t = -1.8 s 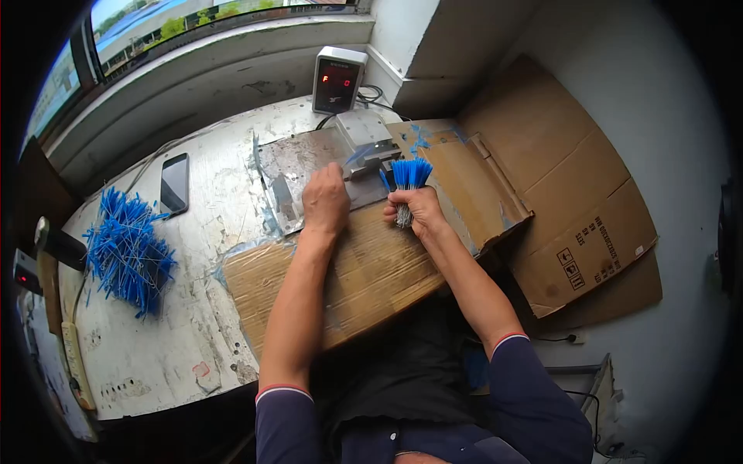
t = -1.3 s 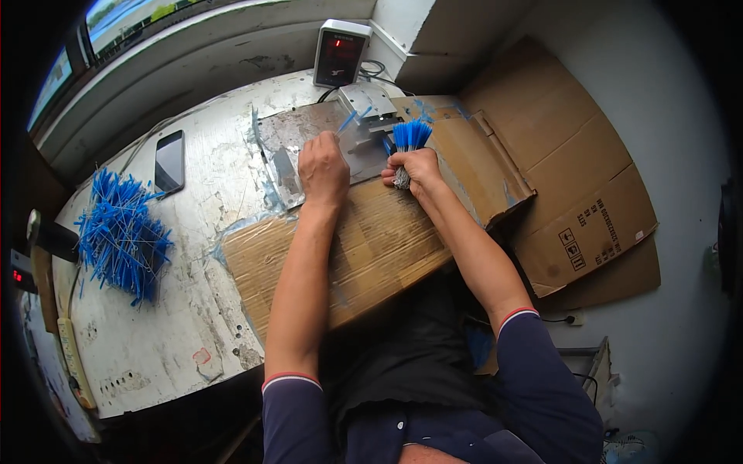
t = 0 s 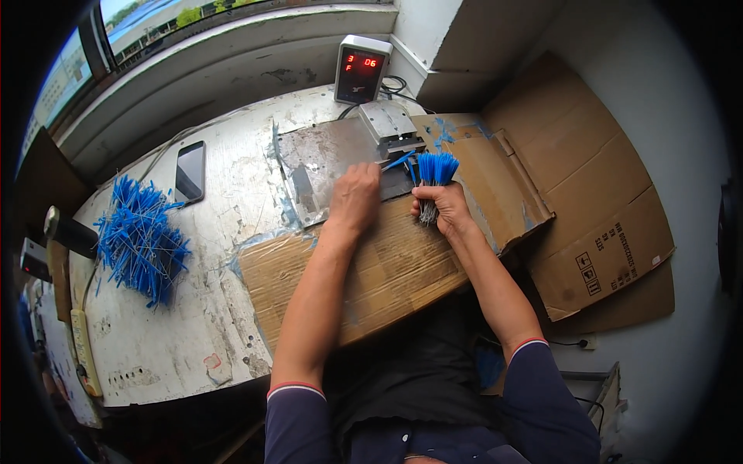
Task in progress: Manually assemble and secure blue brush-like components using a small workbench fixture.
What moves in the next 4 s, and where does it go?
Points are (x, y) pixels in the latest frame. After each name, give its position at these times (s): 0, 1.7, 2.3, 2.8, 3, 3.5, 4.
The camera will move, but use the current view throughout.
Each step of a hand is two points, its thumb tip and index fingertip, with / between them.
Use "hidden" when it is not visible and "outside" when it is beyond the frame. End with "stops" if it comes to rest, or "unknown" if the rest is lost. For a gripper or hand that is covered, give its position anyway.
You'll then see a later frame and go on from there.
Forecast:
thick bundle of blue-tipped wire brushes: (434, 180) (454, 178) (446, 167) (451, 166) (453, 165) (456, 166) (445, 165)
small bunch of blue-tipped wire brushes: (395, 162) (384, 154) (400, 161) (415, 167) (417, 168) (418, 170) (412, 163)
left hand: (370, 182)/(373, 178) (370, 173)/(365, 174) (380, 175)/(374, 175) (399, 179)/(394, 177) (404, 179)/(399, 178) (400, 184)/(397, 181) (401, 175)/(395, 173)
right hand: (414, 189)/(420, 187) (434, 171)/(434, 174) (424, 163)/(422, 164) (434, 162)/(429, 161) (438, 161)/(430, 161) (438, 160)/(434, 159) (429, 165)/(425, 160)

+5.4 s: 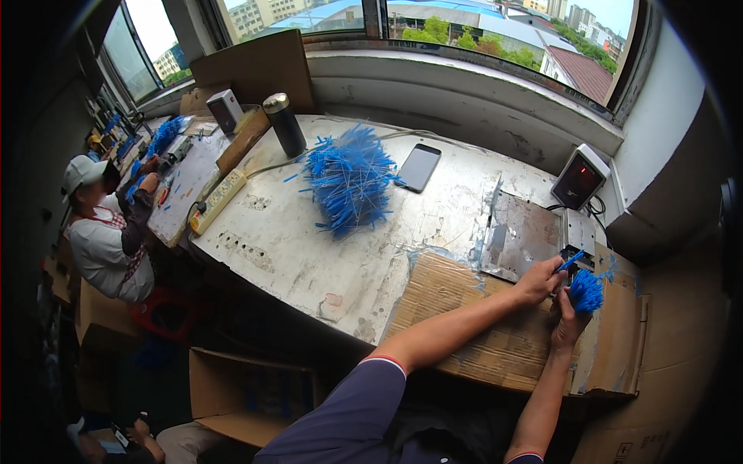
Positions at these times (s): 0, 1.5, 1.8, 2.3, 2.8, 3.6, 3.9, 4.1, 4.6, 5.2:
small bunch of blue-tipped wire brushes: (569, 262) (527, 231) (536, 240) (534, 240) (556, 263) (555, 253) (553, 247) (554, 248) (562, 269) (560, 278)
left hand: (564, 272)/(560, 274) (536, 232)/(534, 237) (544, 242)/(543, 248) (540, 240)/(540, 241) (543, 265)/(547, 260) (538, 260)/(541, 256) (539, 251)/(542, 244) (539, 250)/(543, 242) (544, 266)/(548, 266) (543, 275)/(548, 272)

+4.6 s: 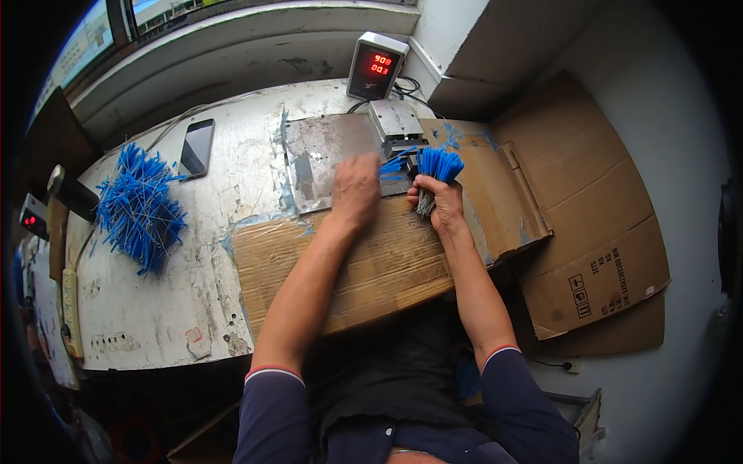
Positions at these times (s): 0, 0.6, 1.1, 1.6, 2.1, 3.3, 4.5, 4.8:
small bunch of blue-tipped wire brushes: (392, 164) (396, 172) (386, 155) (385, 151) (393, 161) (376, 148) (395, 166) (392, 154)
left hand: (370, 170)/(375, 168) (375, 179)/(378, 174) (369, 164)/(370, 162) (367, 161)/(370, 156) (372, 171)/(375, 166) (360, 160)/(361, 155) (381, 172)/(375, 172) (375, 162)/(375, 157)

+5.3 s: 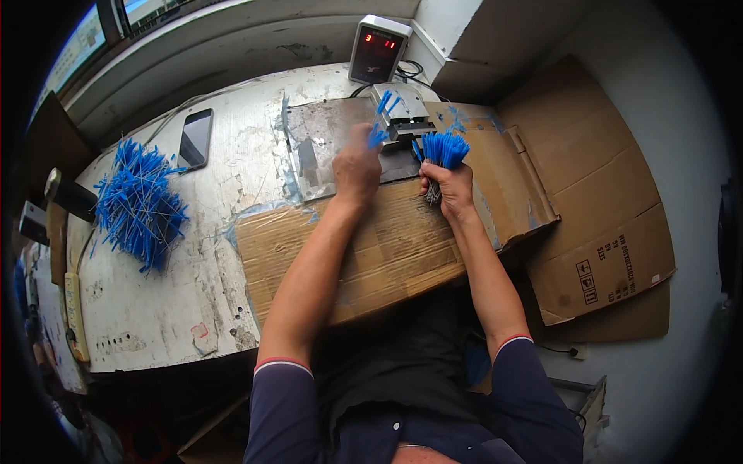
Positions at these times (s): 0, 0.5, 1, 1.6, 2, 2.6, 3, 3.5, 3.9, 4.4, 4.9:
thick bundle of blue-tipped wire brushes: (441, 159) (437, 156) (443, 165) (437, 159) (434, 153) (442, 162) (451, 165) (430, 172) (434, 172) (431, 169) (443, 162)
small bunch of blue-tipped wire brushes: (381, 124) (376, 122) (400, 141) (396, 140) (391, 129) (405, 144) (409, 152) (399, 131) (399, 128) (412, 132) (400, 123)
left hand: (370, 141)/(371, 131) (368, 135)/(364, 126) (378, 151)/(382, 145) (377, 151)/(377, 149) (370, 143)/(371, 134) (385, 153)/(385, 148) (387, 158)/(389, 157) (394, 144)/(389, 144) (400, 143)/(397, 143) (405, 152)/(401, 140) (386, 142)/(384, 131)
right hand: (423, 165)/(425, 165) (420, 160)/(422, 160) (424, 171)/(429, 168) (418, 170)/(424, 167) (415, 162)/(421, 162) (426, 166)/(427, 164) (437, 165)/(435, 166) (416, 180)/(416, 172) (418, 178)/(419, 175) (416, 178)/(416, 175) (422, 168)/(424, 164)

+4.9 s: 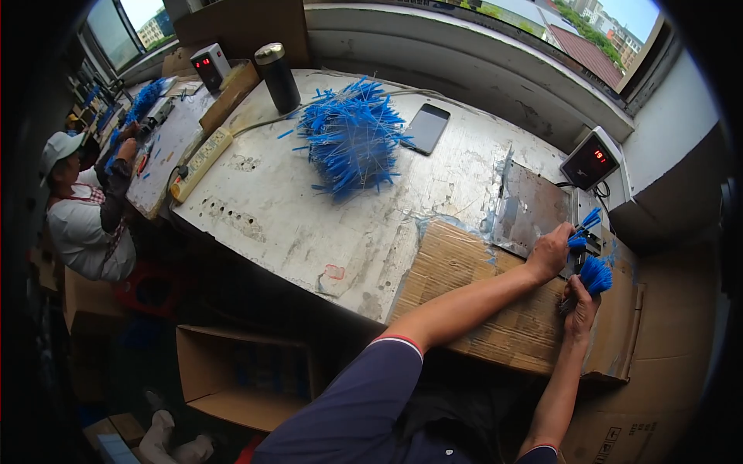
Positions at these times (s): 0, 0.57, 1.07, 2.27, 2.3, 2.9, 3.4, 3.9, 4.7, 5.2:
small bunch of blue-tipped wire brushes: (583, 231) (548, 198) (556, 204) (574, 238) (574, 239) (572, 245) (573, 226) (576, 241) (576, 227) (581, 231)
left hand: (565, 239)/(569, 229) (545, 212)/(546, 203) (551, 217)/(553, 209) (555, 241)/(559, 238) (555, 241)/(559, 239) (553, 245)/(556, 243) (560, 229)/(557, 228) (560, 240)/(558, 239) (563, 236)/(559, 236) (575, 243)/(573, 243)

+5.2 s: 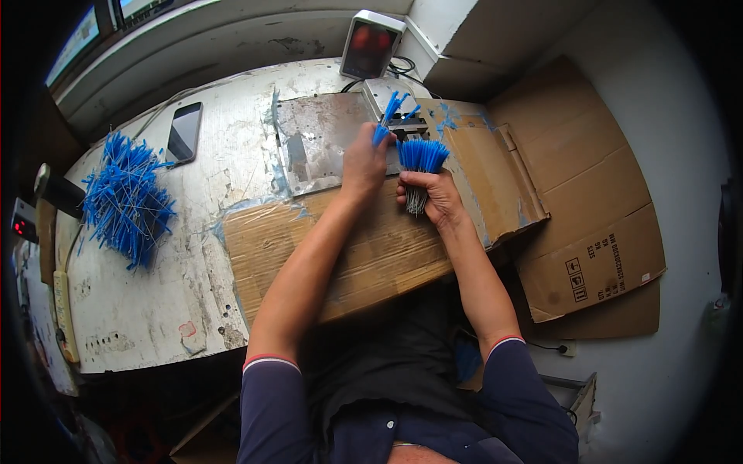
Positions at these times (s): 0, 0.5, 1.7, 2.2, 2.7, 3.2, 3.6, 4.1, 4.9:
thick bundle of blue-tipped wire brushes: (420, 168) (417, 170) (423, 151) (432, 154) (434, 160) (427, 155) (423, 148) (431, 147) (430, 162)
small bunch of blue-tipped wire brushes: (388, 119) (393, 122) (352, 106) (385, 123) (396, 138) (374, 120) (374, 121) (379, 121) (393, 138)
left hand: (387, 135)/(386, 135) (392, 137)/(388, 136) (354, 121)/(354, 126) (367, 140)/(368, 135) (372, 153)/(374, 148) (356, 139)/(356, 137) (355, 138)/(357, 133) (360, 137)/(361, 132) (370, 151)/(372, 147)
right hand: (404, 176)/(406, 166) (401, 179)/(403, 167) (407, 160)/(413, 160) (413, 156)/(417, 155) (415, 164)/(418, 165) (411, 164)/(413, 166) (410, 159)/(410, 161) (410, 154)/(413, 156) (412, 164)/(419, 162)

